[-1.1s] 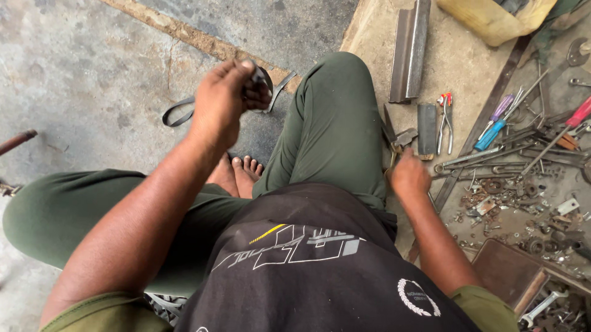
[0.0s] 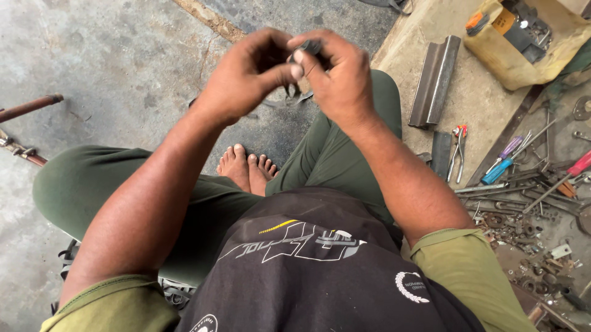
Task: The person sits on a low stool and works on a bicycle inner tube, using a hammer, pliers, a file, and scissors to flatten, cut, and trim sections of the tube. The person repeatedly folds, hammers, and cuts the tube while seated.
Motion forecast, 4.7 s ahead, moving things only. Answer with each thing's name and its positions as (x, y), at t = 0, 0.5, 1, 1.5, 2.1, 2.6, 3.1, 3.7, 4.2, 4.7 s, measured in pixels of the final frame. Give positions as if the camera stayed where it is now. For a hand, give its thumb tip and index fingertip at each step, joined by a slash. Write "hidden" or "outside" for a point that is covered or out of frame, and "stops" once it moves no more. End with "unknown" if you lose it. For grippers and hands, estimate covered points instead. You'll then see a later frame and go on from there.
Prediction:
black rubber inner tube strip: (306, 52) (325, 35) (310, 47) (308, 51) (326, 41) (351, 6) (257, 12) (268, 50) (256, 50) (221, 36)
left hand: (296, 63)/(289, 56) (296, 61)/(289, 52) (294, 62)/(293, 61) (297, 60)/(288, 59) (275, 58)/(269, 53) (151, 33)/(149, 38) outside (249, 26)/(251, 13) (237, 54)/(233, 51) (216, 45)/(217, 41)
right hand: (299, 52)/(295, 42) (346, 1)/(338, 2) (316, 36)/(322, 37) (320, 47)/(333, 39) (381, 27)/(382, 30) outside (442, 4)/(449, 0) (285, 44)/(289, 44) (277, 47)/(286, 53) (338, 44)/(341, 46)

